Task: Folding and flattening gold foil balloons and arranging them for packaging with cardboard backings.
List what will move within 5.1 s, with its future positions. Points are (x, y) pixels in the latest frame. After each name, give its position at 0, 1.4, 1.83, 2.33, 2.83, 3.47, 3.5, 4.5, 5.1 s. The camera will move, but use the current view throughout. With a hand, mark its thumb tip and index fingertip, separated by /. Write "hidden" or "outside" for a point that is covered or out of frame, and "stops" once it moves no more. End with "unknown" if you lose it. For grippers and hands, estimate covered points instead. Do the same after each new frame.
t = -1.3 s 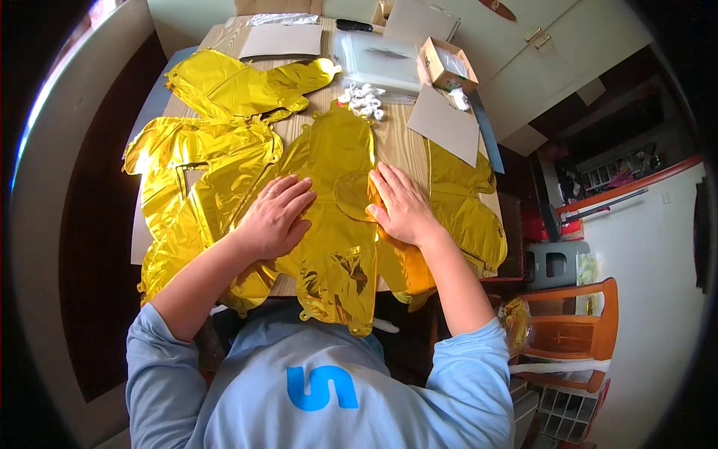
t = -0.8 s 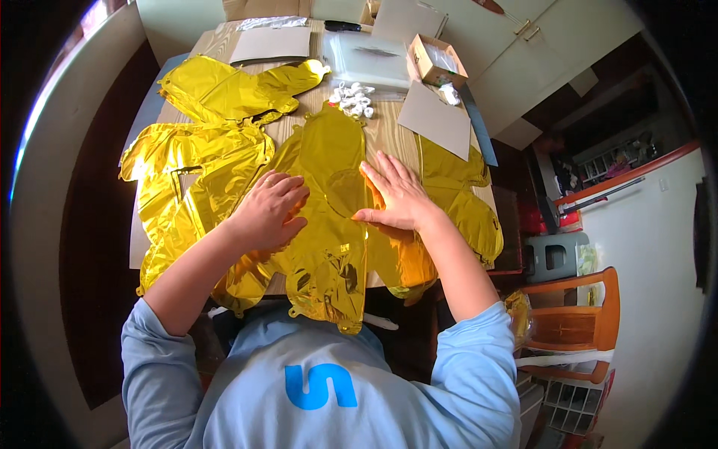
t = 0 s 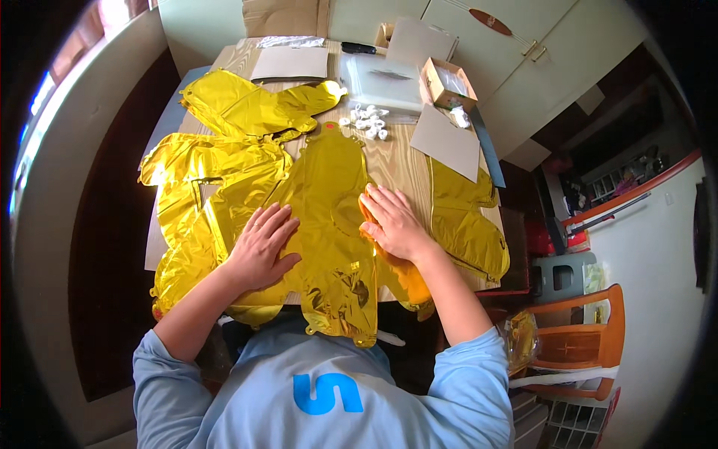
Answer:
gold foil letter balloon: (332, 230) (342, 232) (342, 234) (351, 239) (353, 240) (347, 237) stops
left hand: (296, 258)/(296, 219) (304, 261)/(303, 220) (313, 253)/(312, 208) (348, 271)/(357, 223) (345, 270)/(354, 221) (322, 261)/(347, 221) (322, 260)/(347, 221) (369, 222)/(382, 207) (369, 220)/(381, 202)
right hand: (364, 224)/(365, 194) (370, 221)/(371, 192) (370, 220)/(371, 191) (424, 249)/(435, 245) (444, 299)/(444, 300) (387, 247)/(389, 227) (381, 249)/(383, 227) (375, 249)/(377, 226) (377, 264)/(379, 236)

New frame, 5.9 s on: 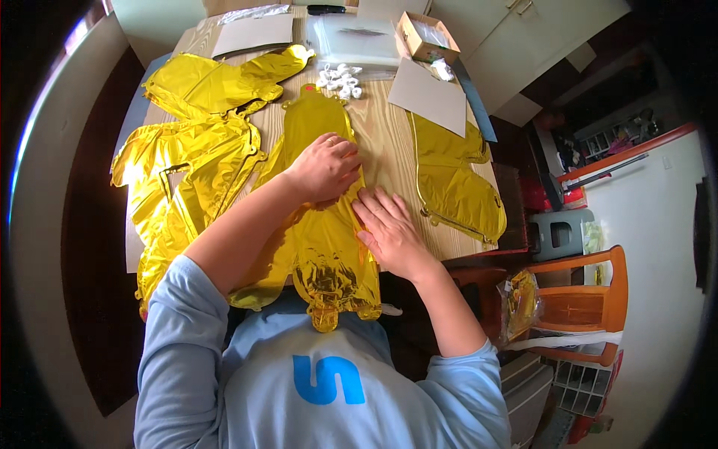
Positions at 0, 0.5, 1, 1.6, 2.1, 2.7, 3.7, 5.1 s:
left hand: (354, 174)/(361, 158) (352, 161)/(356, 142) (352, 161)/(355, 142) (348, 157)/(351, 139) (336, 151)/(344, 134) (352, 170)/(359, 153) (261, 257)/(256, 256) (296, 249)/(302, 212)
right hand: (360, 233)/(358, 202) (360, 234)/(358, 203) (365, 234)/(362, 204) (363, 211)/(363, 184) (355, 212)/(355, 182) (355, 210)/(354, 178) (356, 229)/(355, 202) (353, 218)/(348, 197)

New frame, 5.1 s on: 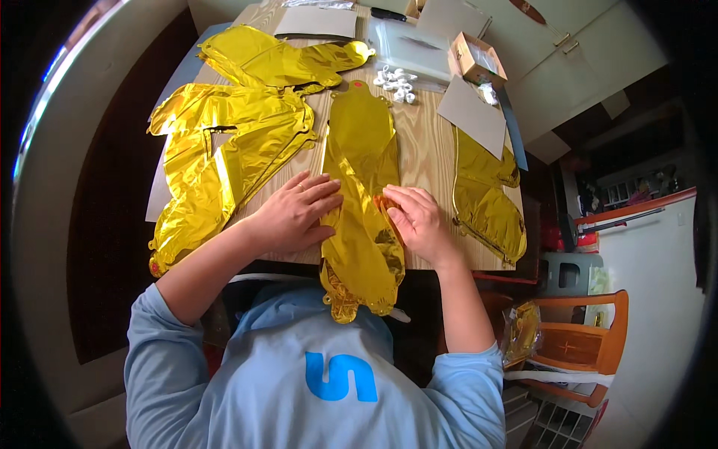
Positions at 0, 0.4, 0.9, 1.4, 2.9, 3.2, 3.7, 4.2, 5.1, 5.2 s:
left hand: (327, 232)/(341, 197) (322, 229)/(336, 193) (321, 227)/(334, 193) (323, 229)/(334, 193) (321, 202)/(328, 173) (322, 203)/(327, 174) (327, 169)/(329, 144) (335, 192)/(333, 148) (346, 220)/(339, 169) (347, 220)/(340, 169)
right hand: (389, 212)/(388, 192) (319, 281)/(318, 254) (325, 281)/(327, 253) (327, 283)/(326, 259) (320, 255)/(323, 238) (317, 270)/(320, 244) (318, 275)/(320, 247) (381, 218)/(384, 191) (373, 222)/(375, 193) (373, 222)/(375, 195)

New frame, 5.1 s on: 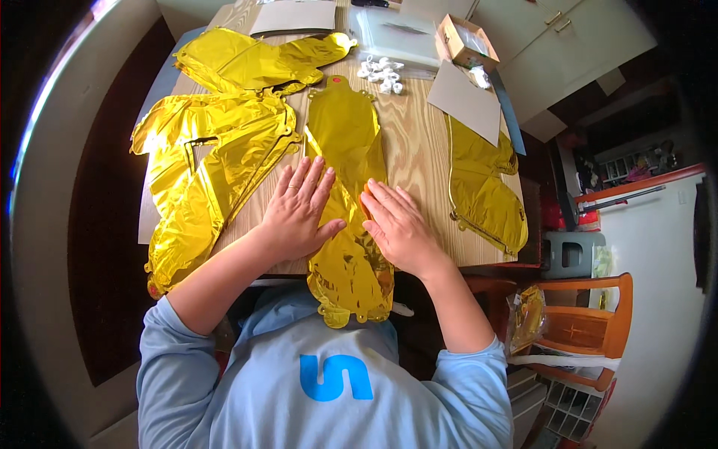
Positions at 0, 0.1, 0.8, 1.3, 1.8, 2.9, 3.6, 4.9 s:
left hand: (340, 223)/(328, 170) (340, 223)/(329, 170) (342, 223)/(328, 170) (343, 222)/(328, 169) (344, 223)/(328, 168) (338, 231)/(324, 176) (337, 230)/(326, 176) (340, 190)/(328, 139)
right hand: (367, 223)/(368, 192) (368, 223)/(368, 195) (370, 228)/(369, 210) (339, 272)/(337, 251) (332, 289)/(326, 272) (384, 232)/(378, 210) (324, 283)/(317, 264) (349, 257)/(351, 229)

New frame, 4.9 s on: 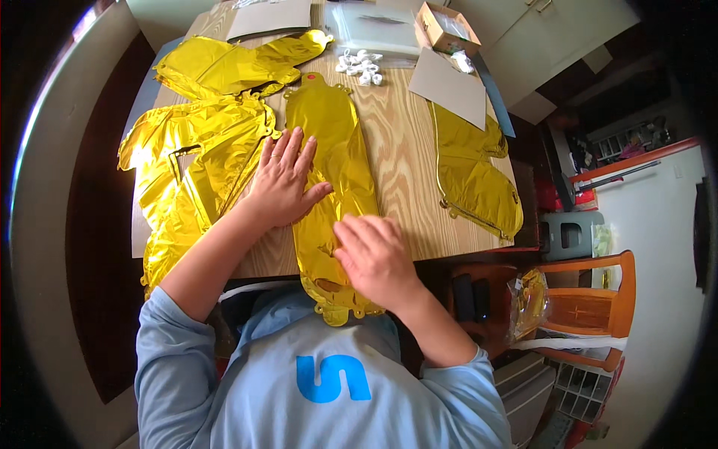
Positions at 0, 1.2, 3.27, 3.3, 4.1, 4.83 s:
left hand: (326, 187)/(310, 137) (333, 196)/(318, 141) (319, 219)/(328, 190) (320, 219)/(329, 191) (343, 213)/(360, 195) (356, 210)/(375, 194)
right hand: (339, 253)/(339, 225) (353, 240)/(355, 211) (360, 225)/(364, 211) (360, 225)/(364, 212) (372, 223)/(372, 205) (374, 223)/(372, 204)

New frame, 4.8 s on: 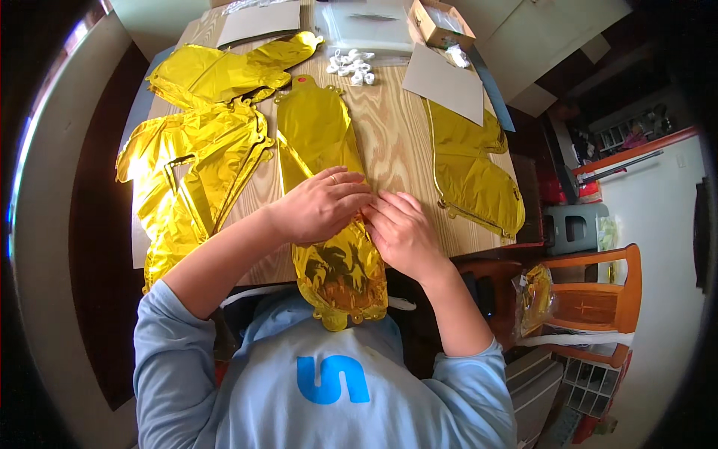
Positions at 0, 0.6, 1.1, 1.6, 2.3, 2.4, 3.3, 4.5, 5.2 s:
gold foil letter balloon: (328, 199) (325, 200) (328, 203) (330, 197) (327, 190) (325, 190) (325, 194) (330, 231) (334, 236)
cardboard backing card printed FALL: (444, 83) (444, 83) (444, 83) (444, 83) (446, 79) (446, 80) (513, 77) (331, 212) (331, 219)
left hand: (351, 214)/(370, 197) (351, 150)/(353, 134) (355, 156)/(360, 125) (326, 230)/(315, 177) (336, 267)/(324, 208) (335, 267)/(323, 208) (312, 252)/(298, 198) (280, 285)/(299, 250) (292, 274)/(300, 258)
right hand: (370, 225)/(367, 206) (373, 228)/(368, 208) (393, 279)/(384, 257) (376, 224)/(369, 206) (420, 98)/(433, 85) (413, 81)/(438, 70) (581, 106)/(576, 105) (368, 300)/(363, 291) (385, 259)/(376, 243)

